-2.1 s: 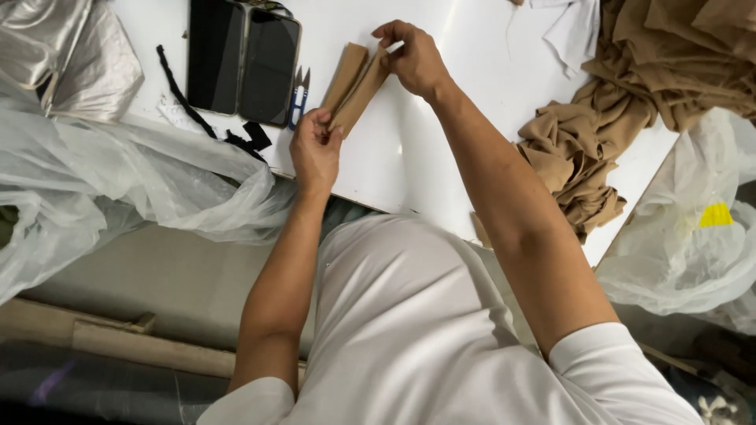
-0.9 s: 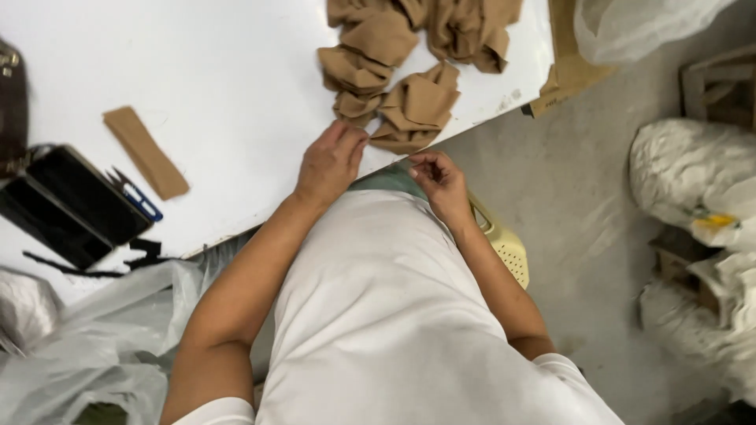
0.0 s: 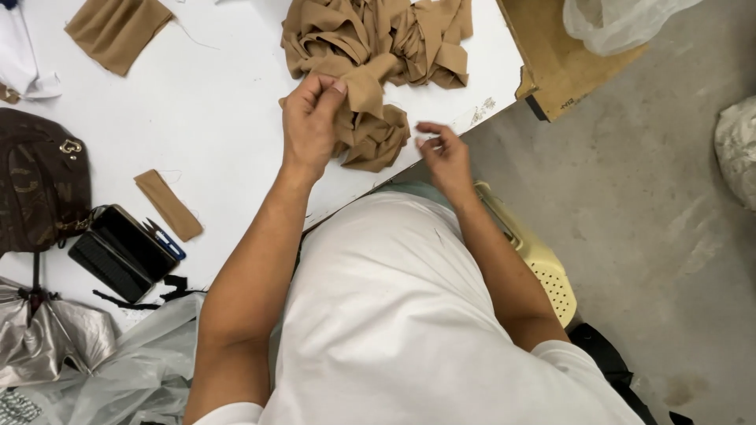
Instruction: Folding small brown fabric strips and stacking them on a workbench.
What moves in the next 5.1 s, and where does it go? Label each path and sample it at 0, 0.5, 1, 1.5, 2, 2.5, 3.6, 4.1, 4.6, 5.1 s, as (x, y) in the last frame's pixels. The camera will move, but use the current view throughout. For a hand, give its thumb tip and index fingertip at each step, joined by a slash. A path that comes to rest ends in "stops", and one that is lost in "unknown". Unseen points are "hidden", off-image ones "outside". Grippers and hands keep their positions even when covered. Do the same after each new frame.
brown fabric strip: hidden hidden (408, 42) (363, 74) (321, 83) (273, 109) (287, 160) (273, 202) (238, 200) (209, 153)
brown fabric strip: (364, 89) (384, 115) (384, 115) hidden hidden hidden hidden hidden hidden hidden
left hand: (340, 85)/(342, 99) (341, 120)/(340, 103) (341, 126)/(346, 115) (324, 56)/(333, 32) (317, 51)/(312, 67) (225, 67)/(243, 86) (220, 145)/(228, 157) (229, 216)/(221, 206) (229, 224)/(216, 216) (194, 181)/(186, 177)
right hand: (416, 140)/(416, 127) (436, 34)/(441, 28) (413, 41)/(426, 35) (390, 70)/(392, 65) (354, 95)/(342, 85) (336, 134)/(308, 82) (355, 149)/(348, 155) (315, 175)/(321, 178) (244, 182)/(243, 168) (221, 120)/(222, 114)

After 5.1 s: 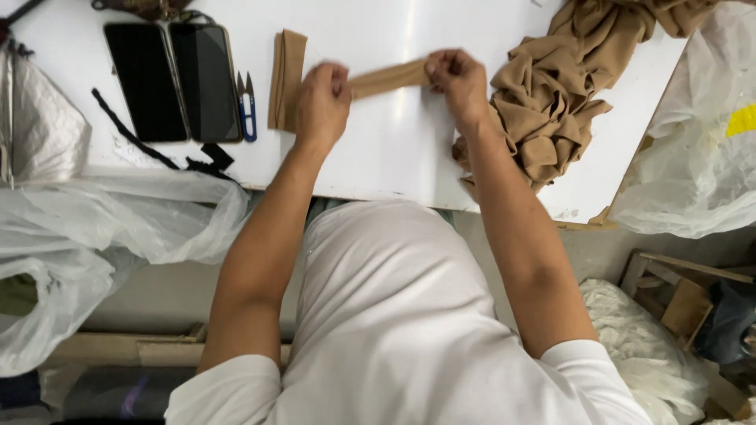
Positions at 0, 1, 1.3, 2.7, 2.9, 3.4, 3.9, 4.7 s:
brown fabric strip: (387, 79) outside outside (307, 82) stops
brown fabric strip: hidden hidden hidden (498, 137) (515, 146) (516, 179) (486, 190) (490, 196)
left hand: (346, 87)/(346, 79) outside outside (489, 134)/(504, 130) (511, 135)/(516, 131) (520, 139)/(512, 167) (465, 155)/(464, 150) (470, 160)/(476, 166)
right hand: (428, 66)/(431, 61) outside outside (520, 229)/(516, 224) (522, 234)/(519, 228) (517, 201)/(496, 166) (509, 210)/(513, 176) (524, 217)/(527, 200)

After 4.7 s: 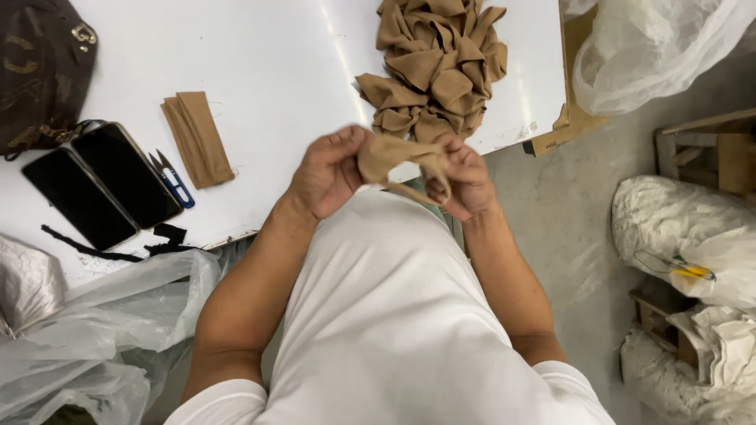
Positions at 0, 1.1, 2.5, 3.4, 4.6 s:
brown fabric strip: (402, 159) (395, 178) (456, 155) (452, 142) (425, 128)
left hand: (361, 136)/(372, 138) (357, 150)/(360, 153) (415, 156)/(408, 150) (395, 127)/(385, 111) (366, 147)/(383, 146)
right hand: (446, 163)/(443, 146) (429, 191)/(419, 169) (490, 152)/(481, 121) (485, 152)/(476, 109) (452, 126)/(455, 113)

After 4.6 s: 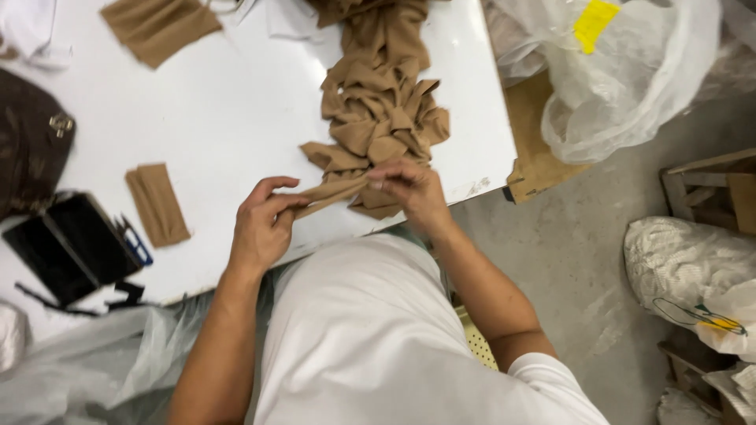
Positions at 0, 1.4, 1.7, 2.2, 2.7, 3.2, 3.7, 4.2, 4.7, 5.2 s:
brown fabric strip: (333, 191) (176, 32) (173, 34) (180, 28) (171, 29) (171, 29) (171, 29) hidden hidden hidden
brown fabric strip: hidden hidden hidden hidden (325, 154) (325, 154) (342, 158) (321, 159) (340, 174) (370, 178)
left hand: (287, 209)/(302, 207) (140, 61)/(141, 59) (154, 65)/(142, 56) (162, 64)/(155, 64) (195, 113)/(186, 108) (216, 44)/(190, 31) (335, 157)/(325, 143) (300, 134)/(303, 155) (295, 134)/(312, 149) (344, 180)/(333, 167)
right hand: (371, 186)/(372, 173) (232, 18)/(224, 2) (217, 18)/(214, 1) (221, 23)/(217, 10) (308, 54)/(306, 40) (395, 155)/(392, 144) (407, 158)/(405, 138) (423, 164)/(436, 139) (367, 199)/(369, 183) (404, 155)/(381, 155)

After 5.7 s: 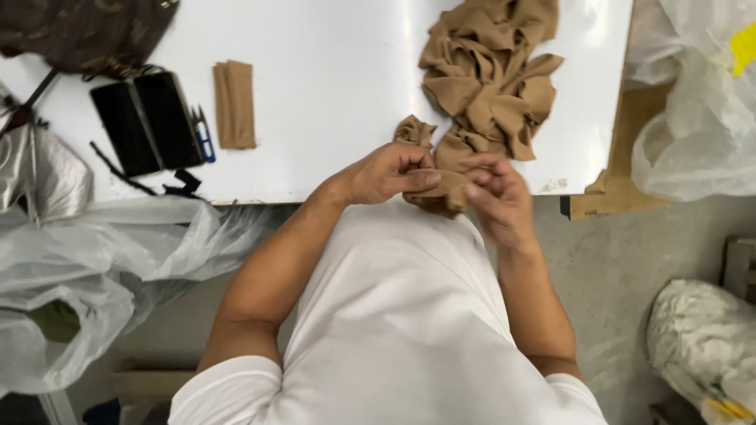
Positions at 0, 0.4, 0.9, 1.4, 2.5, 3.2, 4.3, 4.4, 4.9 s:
brown fabric strip: (439, 191) (435, 170) (434, 153) (395, 117) outside hidden hidden hidden hidden
brown fabric strip: hidden hidden hidden hidden hidden (452, 146) (398, 142) (396, 138) (397, 128)
brown fabric strip: (412, 131) (412, 131) (412, 131) (412, 131) (412, 131) (418, 138) (369, 151) (369, 149) (377, 123)
left hand: (438, 176)/(433, 184) (398, 167)/(401, 164) (389, 133)/(397, 119) (353, 128)/(355, 113) outside (414, 166)/(409, 143) (360, 132)/(354, 124) (354, 127)/(357, 124) (360, 146)/(368, 115)
right hand: (468, 187)/(467, 162) (503, 164)/(487, 145) (480, 158)/(477, 161) (447, 87)/(450, 94) outside (452, 164)/(456, 158) (420, 146)/(418, 147) (425, 145)/(420, 144) (448, 133)/(427, 123)

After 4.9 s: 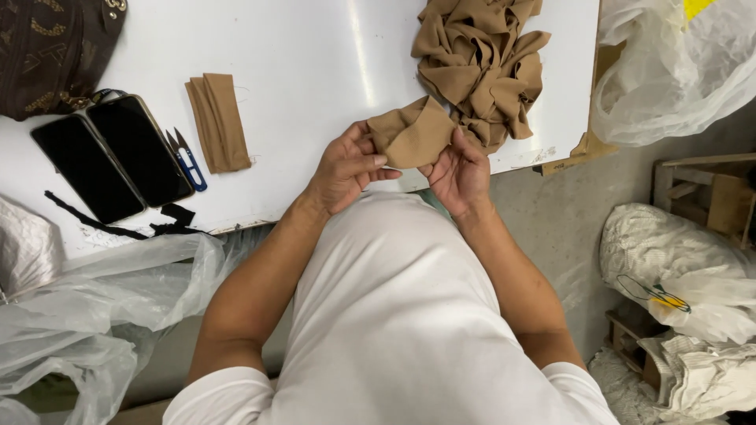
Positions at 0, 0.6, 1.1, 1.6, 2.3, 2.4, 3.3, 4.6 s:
brown fabric strip: (416, 136) (412, 162) (410, 185) (420, 173) (424, 149) (411, 140) (433, 137) (393, 90)
brown fabric strip: (384, 128) (357, 137) stops
left hand: (386, 162)/(385, 126) (401, 151)/(403, 135) (407, 166)/(408, 143) (403, 186)/(396, 167) (390, 164)/(390, 139) (382, 149)/(381, 124) (386, 158)/(401, 134) (330, 112)/(349, 87)
right hand: (461, 131)/(438, 123) (402, 165)/(414, 145) (438, 155)/(441, 143) (467, 148)/(461, 152) (477, 128)/(473, 136) (456, 130)/(454, 134) (490, 94)/(484, 123) (458, 72)/(462, 77)

